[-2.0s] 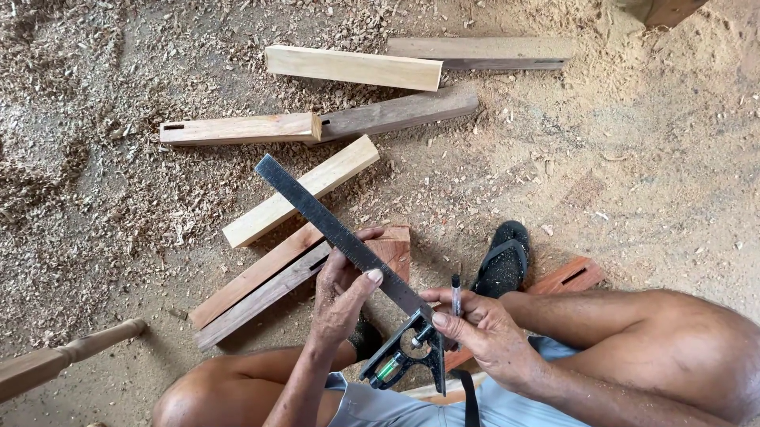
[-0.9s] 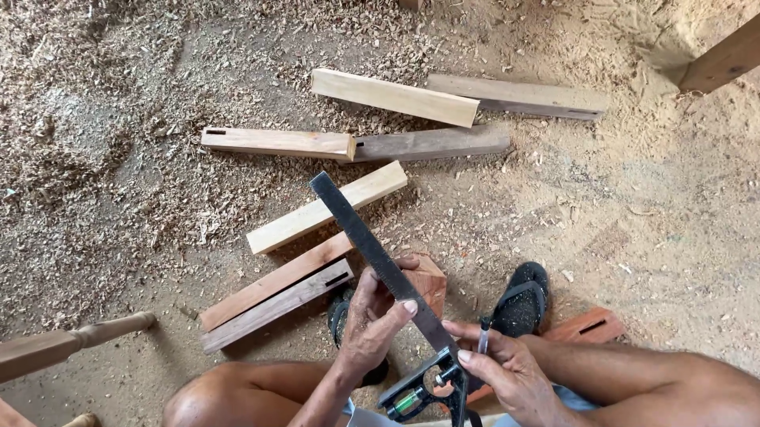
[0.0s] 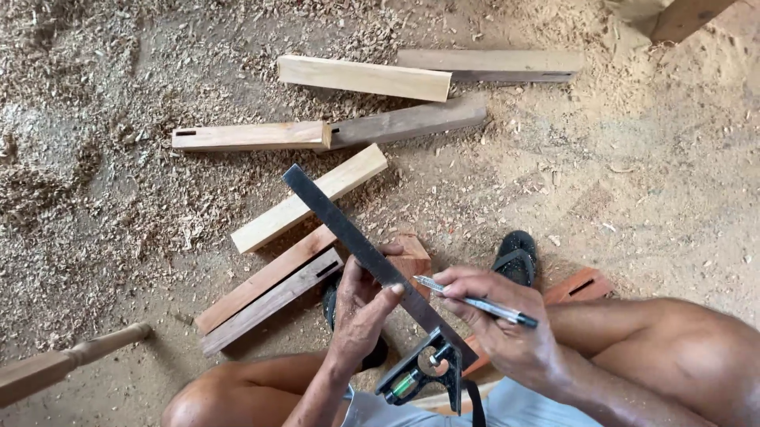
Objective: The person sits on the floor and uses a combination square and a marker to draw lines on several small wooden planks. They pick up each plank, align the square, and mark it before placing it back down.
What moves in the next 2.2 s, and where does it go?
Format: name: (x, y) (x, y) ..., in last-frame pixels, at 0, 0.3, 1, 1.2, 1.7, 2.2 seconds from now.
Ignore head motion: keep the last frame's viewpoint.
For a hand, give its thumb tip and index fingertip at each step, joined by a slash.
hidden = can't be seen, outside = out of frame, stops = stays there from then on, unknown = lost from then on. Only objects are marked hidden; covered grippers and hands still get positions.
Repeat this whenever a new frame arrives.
combination square: (389, 279) (391, 281) (389, 278) (385, 276) (487, 182) (518, 153)
clear pen with black cap: (475, 301) (463, 303) (506, 275) (462, 320) (586, 257) (642, 255)
reddish wooden plank with slot: (407, 261) (409, 259) (407, 264) (405, 262) (398, 329) (401, 271)
left hand: (400, 288)/(392, 253) (404, 289)/(395, 255) (398, 289)/(392, 253) (393, 288)/(387, 251) (398, 277)/(408, 287) (429, 288)/(397, 234)
right hand: (452, 305)/(448, 290) (439, 309)/(439, 294) (476, 293)/(464, 284) (450, 342)/(436, 322) (547, 277)/(532, 247) (594, 262)/(580, 233)

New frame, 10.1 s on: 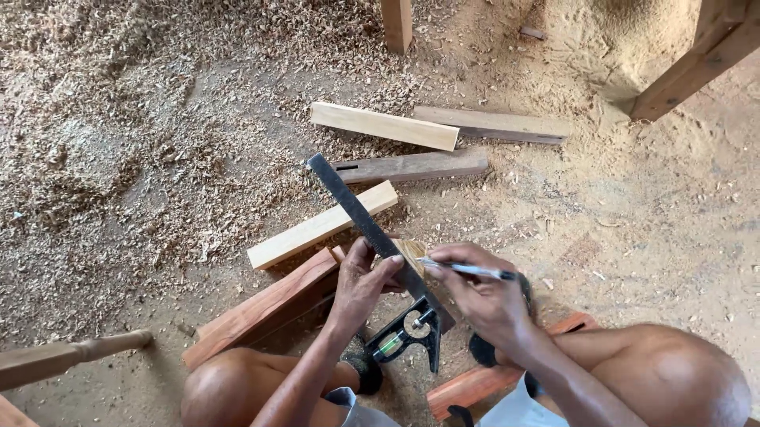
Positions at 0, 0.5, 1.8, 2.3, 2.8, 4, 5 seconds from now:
combination square: (394, 259) (394, 257) (467, 213) (428, 231) (383, 261) stops
clear pen with black cap: (469, 269) (443, 256) (545, 256) (505, 270) (452, 288) stops
left hand: (397, 257)/(394, 237) (396, 258)/(395, 236) (423, 290)/(375, 242) (387, 279)/(378, 237) (375, 273)/(381, 234) (381, 262)/(382, 237) (384, 263)/(385, 240)
right hand: (440, 270)/(434, 257) (417, 260)/(415, 250) (516, 271)/(504, 257) (484, 289)/(472, 277) (436, 310)/(423, 300) (436, 307)/(424, 298) (433, 303)/(421, 291)

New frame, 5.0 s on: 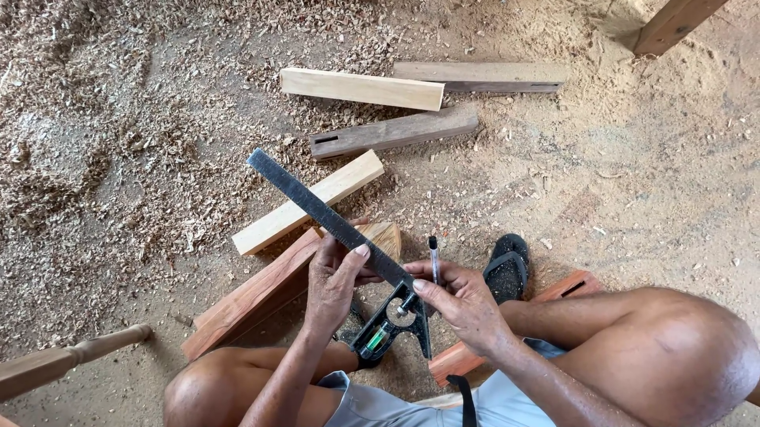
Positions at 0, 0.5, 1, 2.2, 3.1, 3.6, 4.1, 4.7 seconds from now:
combination square: (360, 247) (360, 246) (363, 249) (363, 263) (360, 262) (360, 248) stops
clear pen with black cap: (435, 263) (436, 263) (437, 273) (456, 312) (447, 297) (485, 273) (431, 277) (431, 276)
pale yellowish wooden plank with slot: (382, 241) (382, 240) (382, 241) (372, 228) (378, 240) stops
left hand: (361, 249)/(362, 221) (363, 250)/(363, 222) (365, 255)/(365, 227) (370, 267)/(356, 240) (368, 268)/(351, 240) (368, 259)/(353, 230) (362, 250)/(361, 223) (365, 253)/(365, 227)
right hand: (419, 285)/(407, 272) (421, 285)/(407, 272) (423, 297)/(409, 279) (435, 321)/(423, 303) (430, 316)/(420, 299) (465, 281)/(452, 268) (417, 292)/(408, 274) (417, 293)/(405, 276)

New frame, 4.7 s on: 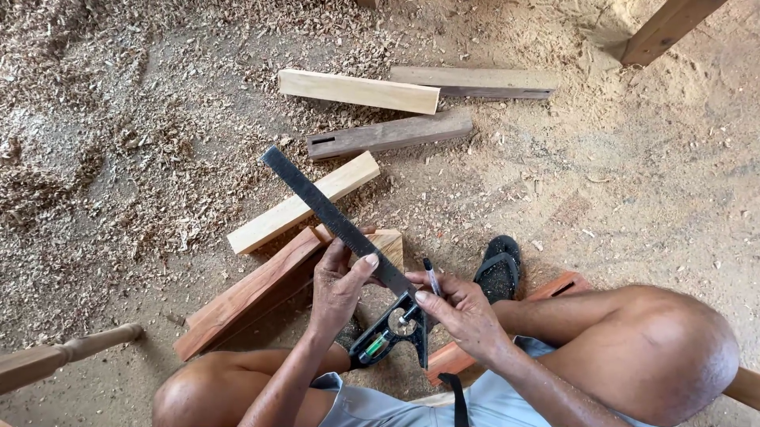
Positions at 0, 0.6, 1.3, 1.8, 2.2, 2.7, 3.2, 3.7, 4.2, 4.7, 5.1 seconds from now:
combination square: (367, 253) (368, 252) (372, 261) (362, 260) (363, 260) (365, 264) (362, 257) (368, 260) (367, 259) (366, 259) (383, 249)
clear pen with black cap: (433, 281) (434, 281) (445, 300) (444, 304) (450, 308) (446, 311) (482, 278) (436, 286) (442, 291) (454, 282) (468, 287)
pale yellowish wooden plank with slot: (387, 247) (389, 245) (386, 240) (379, 234) (380, 229) (383, 244) (383, 244) (385, 246) (386, 246) (387, 248) (367, 258)
left hand: (371, 258)/(371, 233) (373, 258)/(372, 233) (378, 267)/(373, 239) (376, 270)/(360, 242) (376, 267)/(361, 240) (380, 272)/(363, 247) (377, 271)/(361, 243) (383, 275)/(367, 247) (382, 276)/(365, 247) (379, 271)/(363, 245) (340, 253)/(340, 237)
right hand: (421, 298)/(408, 280) (423, 298)/(411, 278) (430, 313)/(419, 298) (430, 314)/(417, 292) (435, 320)/(424, 300) (433, 323)/(422, 306) (473, 278)/(453, 274) (409, 289)/(412, 276) (414, 292)/(418, 282) (440, 285)/(434, 273) (441, 299)/(427, 281)

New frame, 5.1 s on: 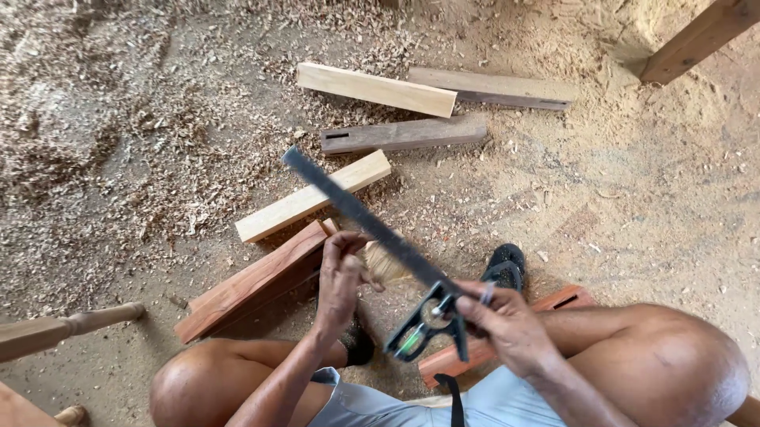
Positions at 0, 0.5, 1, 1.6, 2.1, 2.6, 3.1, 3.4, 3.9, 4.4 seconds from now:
combination square: (401, 251) (571, 176) (586, 154) (545, 176) (457, 219) (375, 262) (376, 254) stops
clear pen with black cap: (487, 297) (644, 249) (651, 248) (618, 259) (533, 278) (463, 313) (460, 310) stops
pale yellowish wooden plank with slot: (385, 260) (390, 256) (394, 238) (410, 246) (398, 246) (402, 252) stops
left hand: (358, 253)/(358, 237) (378, 237)/(403, 242) (418, 270)/(389, 231) (408, 276)/(393, 241) (395, 273)/(380, 226) (376, 283)/(374, 230) (388, 266)/(386, 233) (386, 268)/(386, 234) (381, 263)/(382, 235) (380, 262)/(382, 237)
right hand: (459, 307)/(444, 288) (607, 250)/(597, 225) (617, 244)/(605, 220) (589, 257)/(573, 235) (507, 285)/(494, 260) (438, 320)/(423, 299) (438, 316)/(421, 297) stops

